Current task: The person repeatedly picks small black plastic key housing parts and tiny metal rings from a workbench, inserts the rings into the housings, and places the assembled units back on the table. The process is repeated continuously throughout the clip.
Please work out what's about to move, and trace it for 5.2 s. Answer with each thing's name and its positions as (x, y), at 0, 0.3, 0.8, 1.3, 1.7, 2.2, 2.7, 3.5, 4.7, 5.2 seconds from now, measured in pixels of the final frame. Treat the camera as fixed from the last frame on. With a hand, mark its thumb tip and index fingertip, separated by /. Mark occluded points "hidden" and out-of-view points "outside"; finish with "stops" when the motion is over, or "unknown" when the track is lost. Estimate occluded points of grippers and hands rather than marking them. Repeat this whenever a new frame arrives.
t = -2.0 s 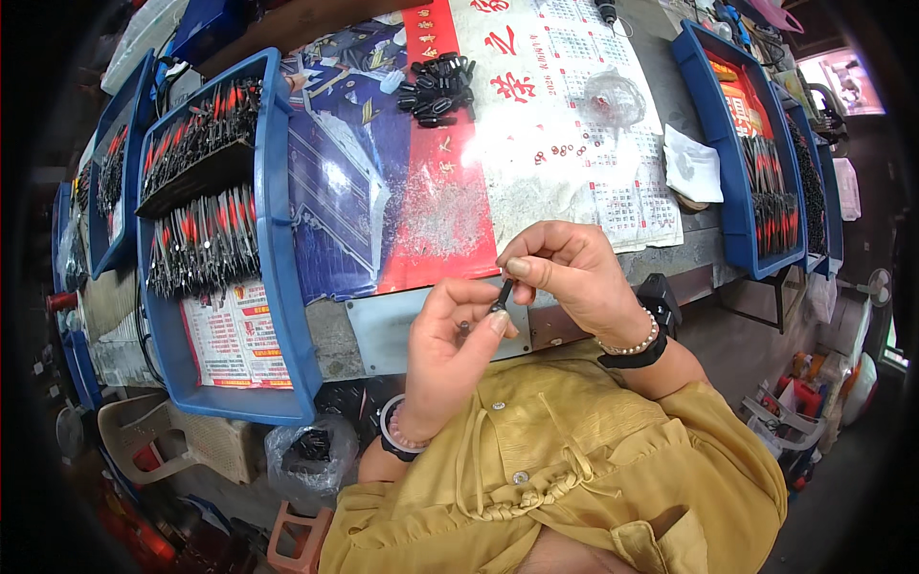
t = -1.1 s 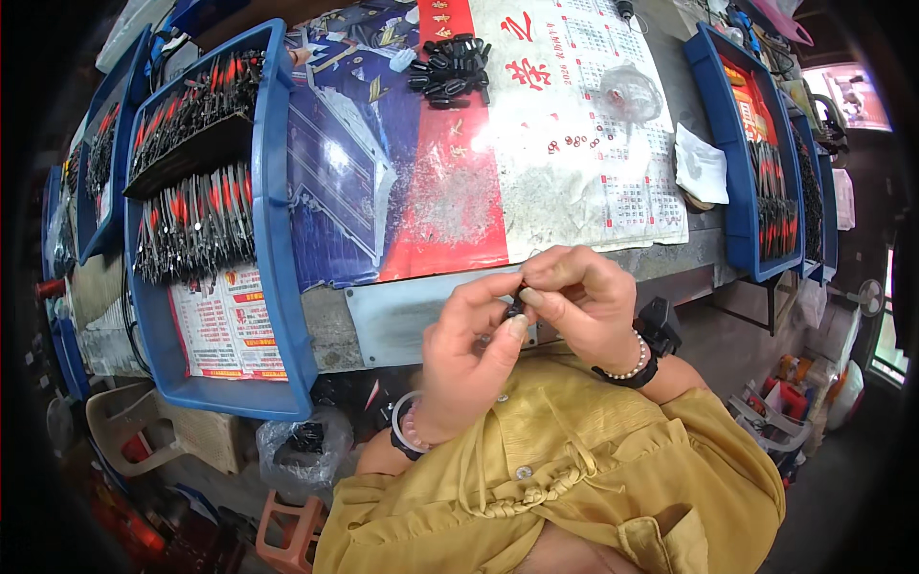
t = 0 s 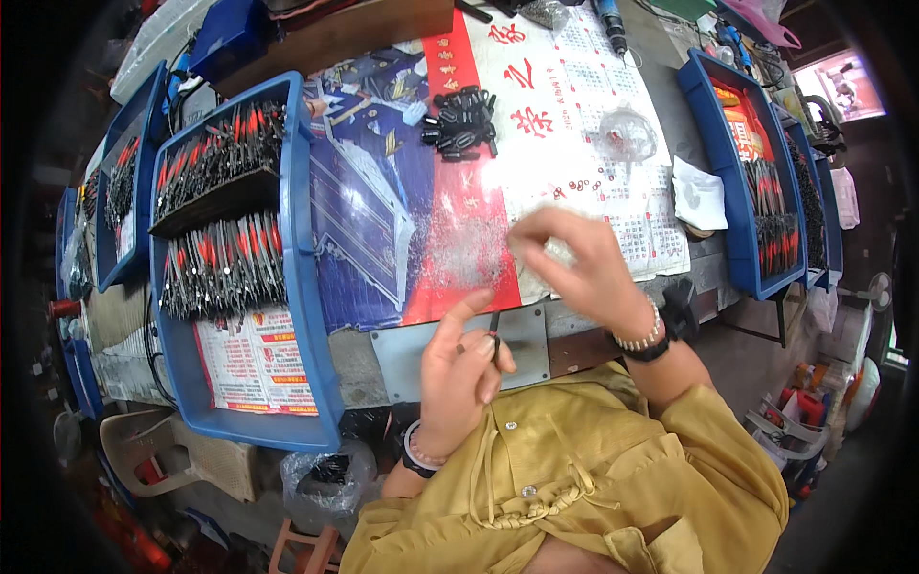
black plastic key housing: hidden hidden (506, 311) (529, 321) (506, 323) (540, 322) (538, 331) (537, 347) (514, 342) (478, 331)
left hand: (485, 339)/(489, 314) (439, 338)/(445, 361) (471, 321)/(475, 295) (522, 337)/(525, 313) (499, 337)/(505, 319) (530, 339)/(532, 320) (531, 353)/(525, 332) (541, 371)/(526, 321) (513, 368)/(493, 341) (466, 342)/(484, 313)
right hand: (527, 249)/(522, 243) (457, 163)/(463, 156) (506, 327)/(499, 303) (599, 211)/(592, 205) (611, 180)/(615, 176) (567, 285)/(557, 272) (557, 310)/(543, 306) (547, 346)/(555, 333) (532, 354)/(532, 342) (497, 159)/(507, 143)

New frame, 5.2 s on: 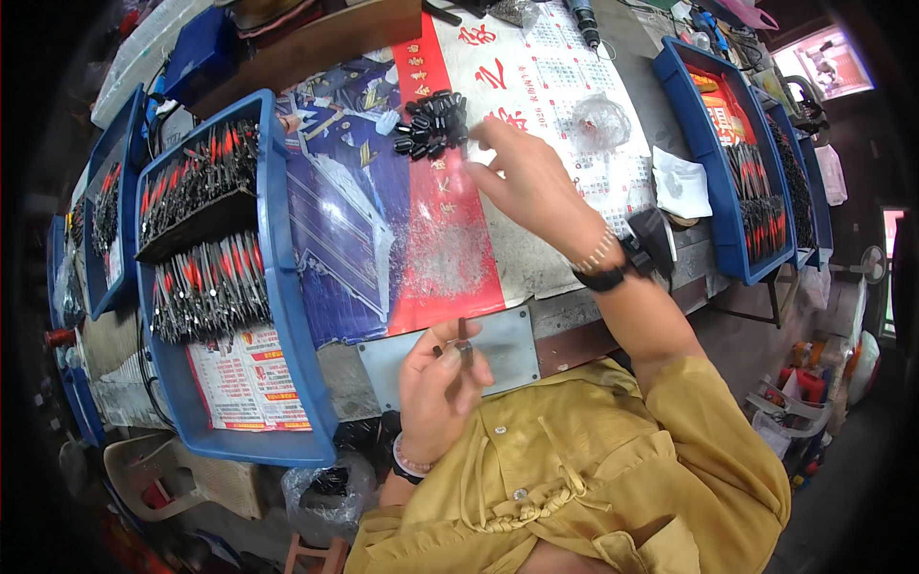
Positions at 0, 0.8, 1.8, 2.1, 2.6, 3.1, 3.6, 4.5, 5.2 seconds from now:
black plastic key housing: hidden (514, 357) (507, 340) (524, 336) (521, 346) (518, 357) (509, 345) (443, 312) hidden
black plastic key housing: hidden (443, 159) (443, 159) (443, 159) (443, 159) (443, 159) (443, 159) (442, 163) (529, 320)
left hand: (451, 349)/(467, 319) (491, 340)/(502, 348) (503, 350)/(509, 338) (515, 353)/(513, 337) (514, 366)/(507, 345) (518, 374)/(505, 342) (509, 365)/(492, 348) (442, 329)/(445, 302) (509, 324)/(517, 309)
right hand: (472, 163)/(481, 146) (538, 358)/(522, 342) (584, 195)/(585, 194) (534, 306)/(524, 300) (542, 330)/(532, 327) (529, 362)/(541, 352) (527, 350)/(527, 338) (444, 169)/(457, 158) (543, 320)/(530, 312)

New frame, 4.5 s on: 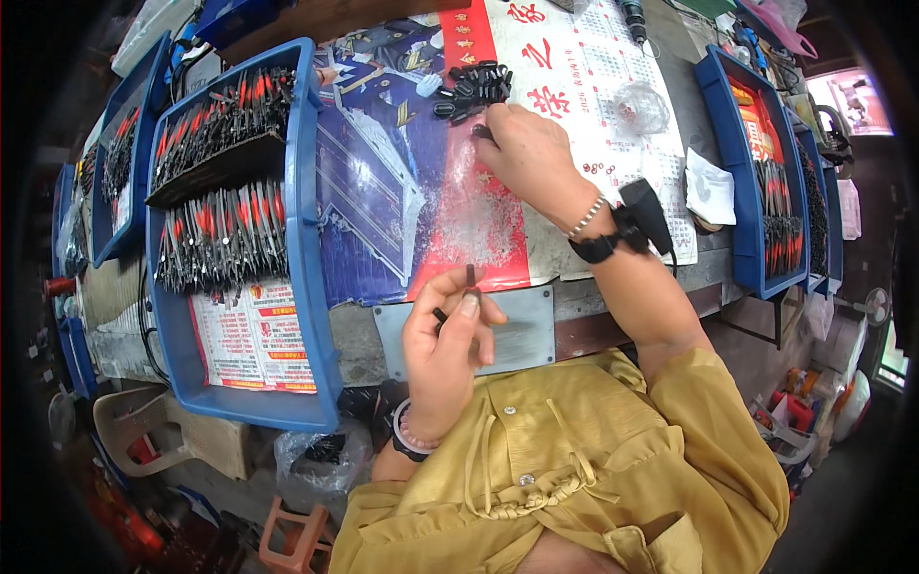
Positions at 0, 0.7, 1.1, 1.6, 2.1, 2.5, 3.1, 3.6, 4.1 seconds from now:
black plastic key housing: (482, 132) (560, 299) (559, 309) (554, 301) (558, 301) (556, 308) (561, 320) (557, 325) (551, 331)
left hand: (468, 298)/(474, 272) (537, 301)/(544, 288) (547, 321)/(551, 310) (543, 313)/(544, 306) (546, 319)/(543, 298) (544, 328)/(539, 308) (547, 343)/(541, 320) (545, 341)/(539, 321) (544, 345)/(537, 308)
right hand: (483, 138)/(497, 130) (571, 302)/(558, 292) (617, 204)/(613, 187) (616, 175)/(618, 168) (570, 271)/(557, 265) (569, 285)/(554, 282) (577, 302)/(565, 297) (571, 298)/(556, 297) (569, 326)/(563, 308)

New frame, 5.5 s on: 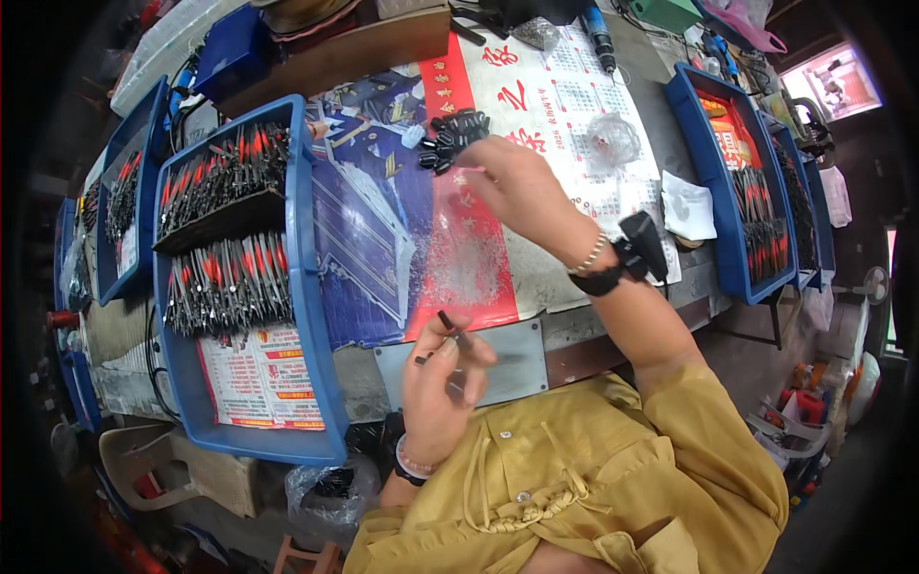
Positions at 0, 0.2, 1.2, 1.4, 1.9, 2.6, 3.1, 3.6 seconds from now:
black plastic key housing: hidden hidden (528, 340) (532, 341) (524, 338) (519, 340) (519, 348) (523, 359)
tiny red metal ring: hidden hidden hidden hidden (535, 287) (526, 316) hidden hidden
left hand: (450, 341)/(468, 319) (431, 343)/(451, 348) (515, 349)/(525, 337) (518, 351)/(529, 331) (513, 347)/(518, 335) (507, 352)/(506, 334) (509, 361)/(507, 339) (523, 375)/(511, 335)
right hand: (480, 178)/(479, 173) (455, 174)/(452, 169) (590, 208)/(590, 201) (585, 207)/(590, 204) (550, 282)/(538, 276) (539, 314)/(528, 301) (542, 333)/(534, 320) (539, 347)/(538, 337)

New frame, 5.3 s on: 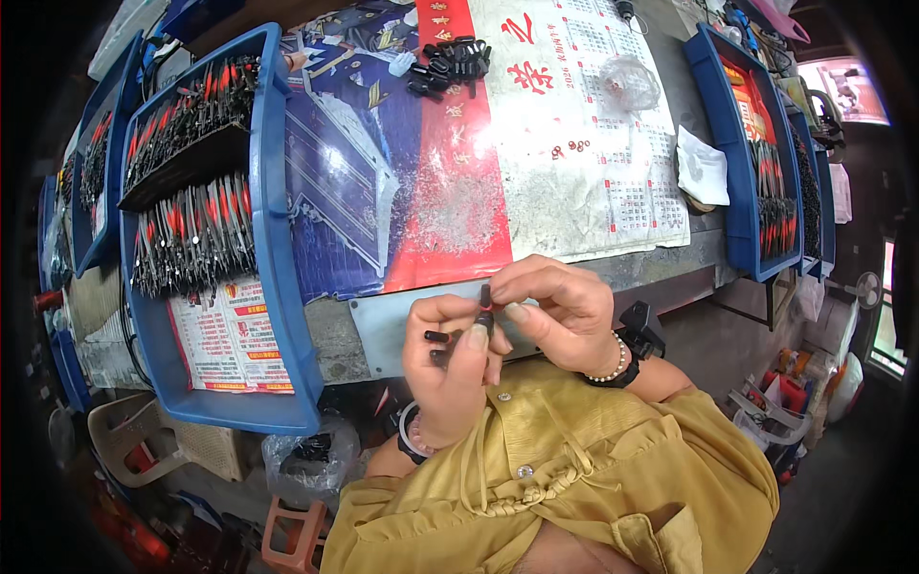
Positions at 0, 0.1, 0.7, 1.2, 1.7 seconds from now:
black plastic key housing: (485, 309) (485, 308) (487, 309) (479, 307) (443, 303)
left hand: (475, 325)/(465, 304) (474, 324)/(466, 305) (472, 318)/(476, 295) (468, 314)/(462, 302) (427, 311)/(444, 272)
right hand: (512, 310)/(502, 295) (506, 310)/(498, 297) (505, 283)/(500, 292) (504, 308)/(500, 298) (442, 101)/(444, 88)

